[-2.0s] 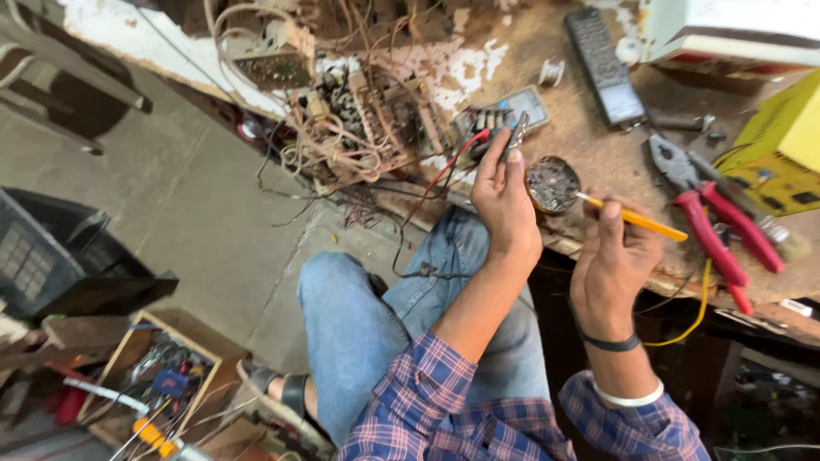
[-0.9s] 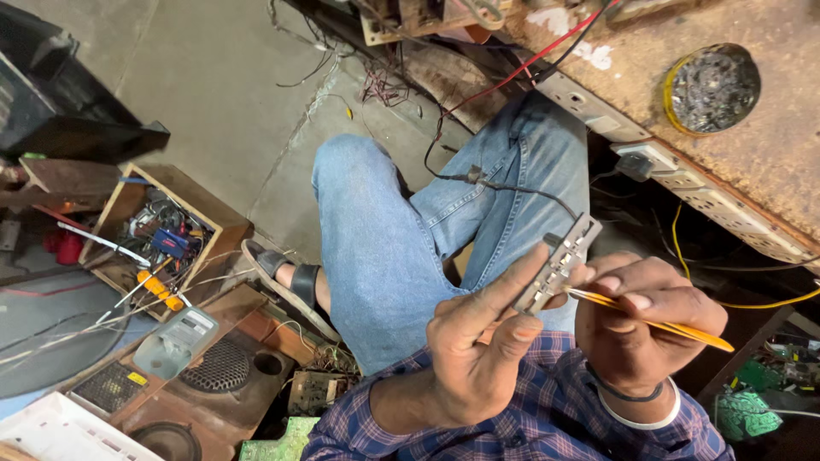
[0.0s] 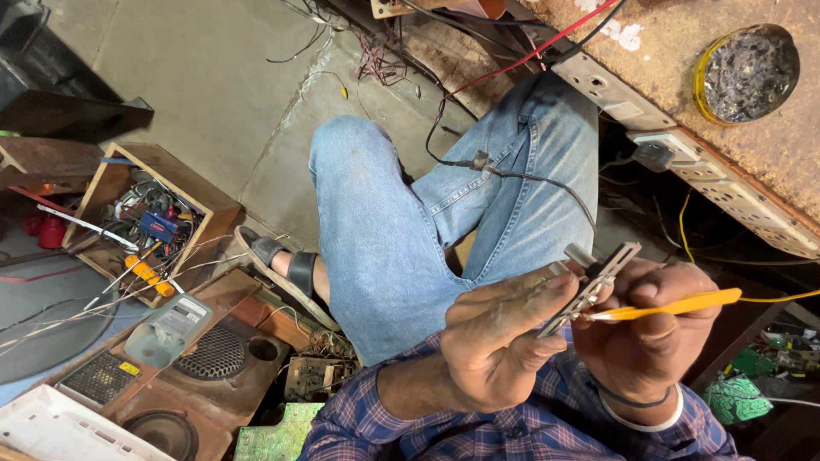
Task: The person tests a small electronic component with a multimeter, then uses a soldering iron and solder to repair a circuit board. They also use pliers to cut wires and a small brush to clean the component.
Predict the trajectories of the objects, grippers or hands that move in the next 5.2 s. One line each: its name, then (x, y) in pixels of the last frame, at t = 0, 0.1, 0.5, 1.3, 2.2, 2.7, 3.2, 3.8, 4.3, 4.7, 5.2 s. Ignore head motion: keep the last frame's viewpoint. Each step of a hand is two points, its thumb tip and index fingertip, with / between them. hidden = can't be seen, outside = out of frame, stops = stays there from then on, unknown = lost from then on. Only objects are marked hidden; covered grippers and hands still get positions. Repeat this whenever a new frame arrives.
small grey slide switch component: (591, 289) (592, 292) (594, 289) (568, 260) (569, 252) (569, 253) (574, 252) (632, 110) (682, 37) (675, 34) (675, 34)
yellow tweezers: (666, 306) (664, 303) (660, 289) (672, 303) (670, 294) (656, 299) (687, 295) outside (791, 96) stops
left hand: (556, 346)/(561, 285) (558, 347)/(564, 287) (563, 344)/(568, 290) (530, 318)/(543, 247) (531, 307)/(542, 241) (533, 303)/(547, 239) (535, 303)/(556, 236) (598, 152)/(610, 107) (654, 76)/(662, 33) (649, 71)/(653, 32) (647, 69)/(655, 28)
right hand: (662, 326)/(642, 299) (661, 322)/(638, 300) (671, 304)/(631, 295) (661, 312)/(642, 282) (644, 294)/(651, 266) (625, 302)/(638, 283) (671, 306)/(681, 274) (801, 85)/(819, 84) (742, 71)/(766, 64) (742, 67)/(763, 53) (744, 66)/(765, 56)

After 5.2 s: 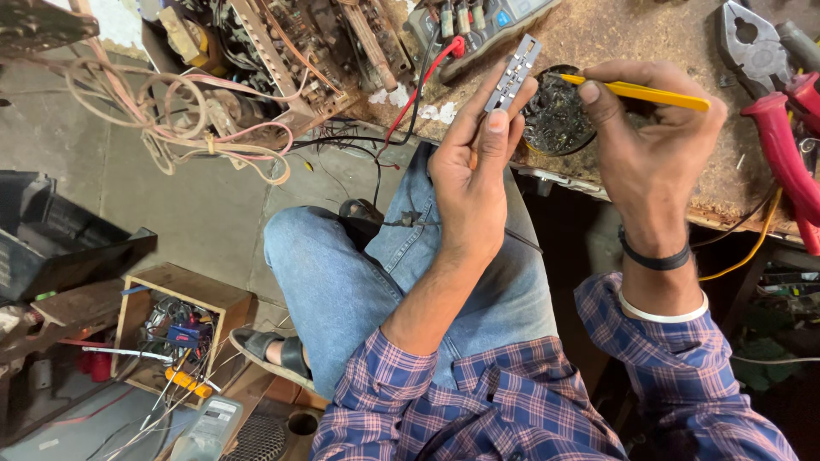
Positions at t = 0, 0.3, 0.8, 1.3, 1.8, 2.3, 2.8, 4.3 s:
small grey slide switch component: (512, 77) (513, 77) (503, 192) (504, 226) (506, 232) (508, 234) (504, 233) (492, 124)
yellow tweezers: (635, 92) (652, 86) (615, 253) (592, 291) (601, 299) (597, 282) (625, 277) (686, 53)
left hand: (497, 115)/(499, 73) (498, 114)/(500, 73) (479, 235)/(487, 176) (477, 275)/(488, 211) (478, 282)/(491, 220) (479, 286)/(491, 223) (471, 285)/(485, 221) (477, 154)/(478, 115)
right hand: (583, 84)/(598, 69) (601, 75)/(612, 66) (584, 214)/(596, 226) (557, 252)/(569, 266) (564, 260)/(575, 271) (560, 254)/(578, 255) (599, 261)/(611, 248) outside

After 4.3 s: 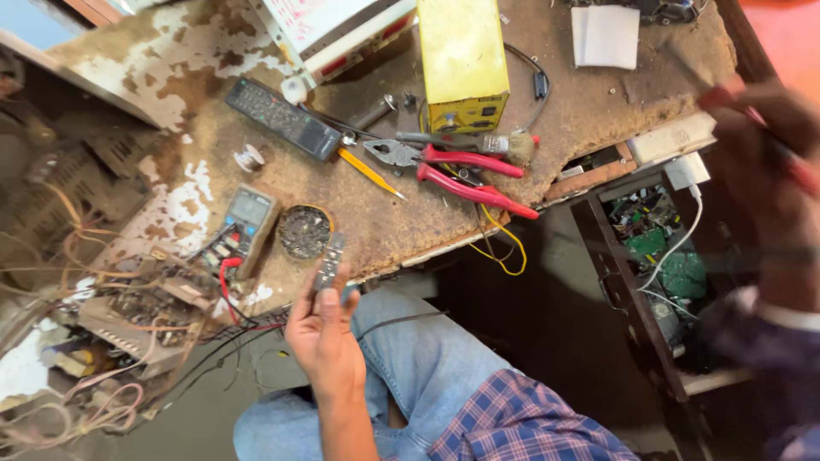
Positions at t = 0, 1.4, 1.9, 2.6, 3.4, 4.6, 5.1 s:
small grey slide switch component: (329, 262) (367, 236) (351, 225) (322, 246) (271, 283) (265, 306) (263, 306)
red-handled soldering iron: (743, 118) (716, 118) (671, 146) (617, 180) (524, 195) (471, 221) (471, 224)
small white solder spool: (249, 159) (249, 159) (249, 159) (281, 233) (327, 337) (339, 354) (337, 355)
left hand: (329, 288)/(319, 262) (368, 258)/(358, 234) (363, 246)/(339, 220) (268, 133)/(218, 102) (316, 347)/(265, 282) (316, 362)/(268, 302) (315, 362)/(266, 302)
right hand: (736, 119)/(734, 128) (691, 133)/(694, 108) unknown

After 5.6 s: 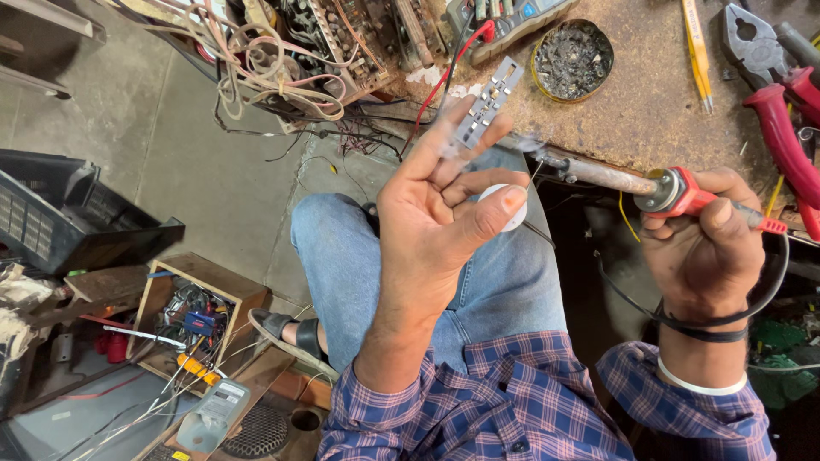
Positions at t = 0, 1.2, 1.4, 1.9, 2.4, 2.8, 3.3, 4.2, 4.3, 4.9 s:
small grey slide switch component: (488, 102) (450, 74) (469, 60) (484, 63) (494, 82) (506, 97) (509, 93) (618, 21) outside (522, 135)
red-handled soldering iron: (675, 192) outside outside outside outside (676, 207) (666, 208) (817, 203) outside (729, 235)
small white solder spool: (502, 207) (463, 176) (473, 156) (489, 155) (506, 183) (523, 205) (527, 195) (635, 95) (677, 62) hidden
left hand: (515, 198)/(473, 103) (468, 168)/(426, 85) (477, 144)/(446, 65) (495, 140)/(461, 62) (502, 171)/(471, 88) (528, 197)/(481, 109) (537, 188)/(487, 106) (644, 90)/(605, 17) (672, 51)/outside (511, 177)/(503, 133)
right hand: (721, 214)/(698, 203) outside outside outside unknown

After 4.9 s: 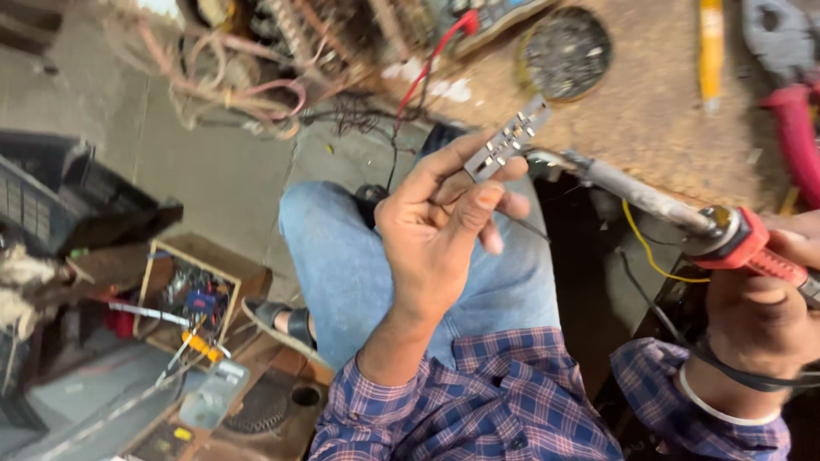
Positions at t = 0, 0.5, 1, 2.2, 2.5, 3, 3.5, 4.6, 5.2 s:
small grey slide switch component: (507, 138) (473, 166) (467, 170) (473, 172) (470, 173) (476, 179) (486, 197) (488, 200) (483, 224)
red-handled soldering iron: (733, 239) (714, 240) (733, 237) (736, 252) (730, 254) (747, 262) (778, 291) (760, 299) (754, 237)
left hand: (494, 186)/(488, 134) (464, 221)/(455, 176) (460, 225)/(447, 179) (462, 230)/(450, 178) (460, 229)/(450, 184) (457, 235)/(453, 190) (450, 256)/(459, 198) (462, 256)/(464, 201) (420, 254)/(455, 220)
right hand: (783, 288)/(776, 248) (754, 289)/(757, 251) (782, 296)/(784, 253) (781, 294)/(781, 256) (783, 293)/(780, 255) (779, 285)/(771, 250) (785, 288)/(774, 254) (777, 282)/(756, 251) (785, 279)/(760, 251)

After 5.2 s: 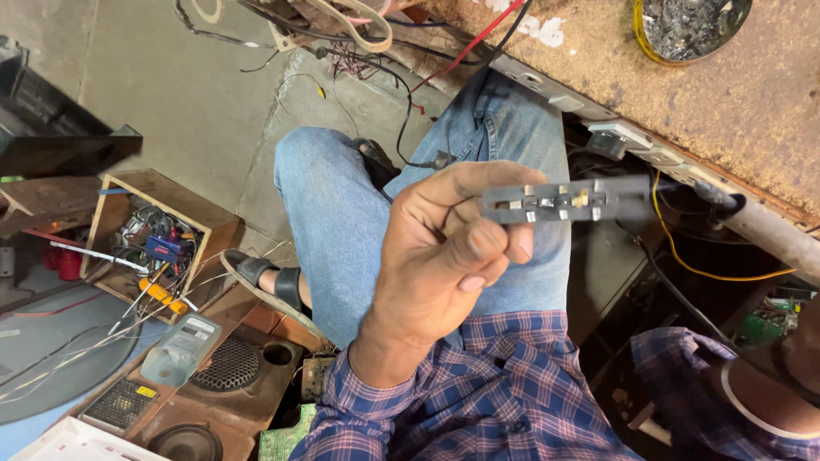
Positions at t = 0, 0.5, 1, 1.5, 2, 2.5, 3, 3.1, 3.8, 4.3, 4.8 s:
small grey slide switch component: (565, 201) (497, 207) (468, 222) (465, 196) (447, 222) (436, 224) (526, 177) (611, 195) (652, 186) (654, 191) (702, 82)
red-handled soldering iron: (784, 239) outside outside outside (799, 62) outside outside outside (788, 223) (797, 220) hidden
left hand: (487, 229)/(523, 191) (517, 185)/(502, 164) (471, 235)/(467, 206) (452, 206)/(461, 182) (456, 230)/(457, 191) (447, 218)/(447, 213) (492, 186)/(506, 161) (537, 201)/(551, 177) (548, 204)/(562, 197) (539, 197)/(563, 190) (659, 109)/(657, 95)
right hand: (809, 285)/(787, 254) outside/(817, 260) outside outside (770, 94)/outside outside outside outside/(813, 241) outside outside/(818, 271) outside

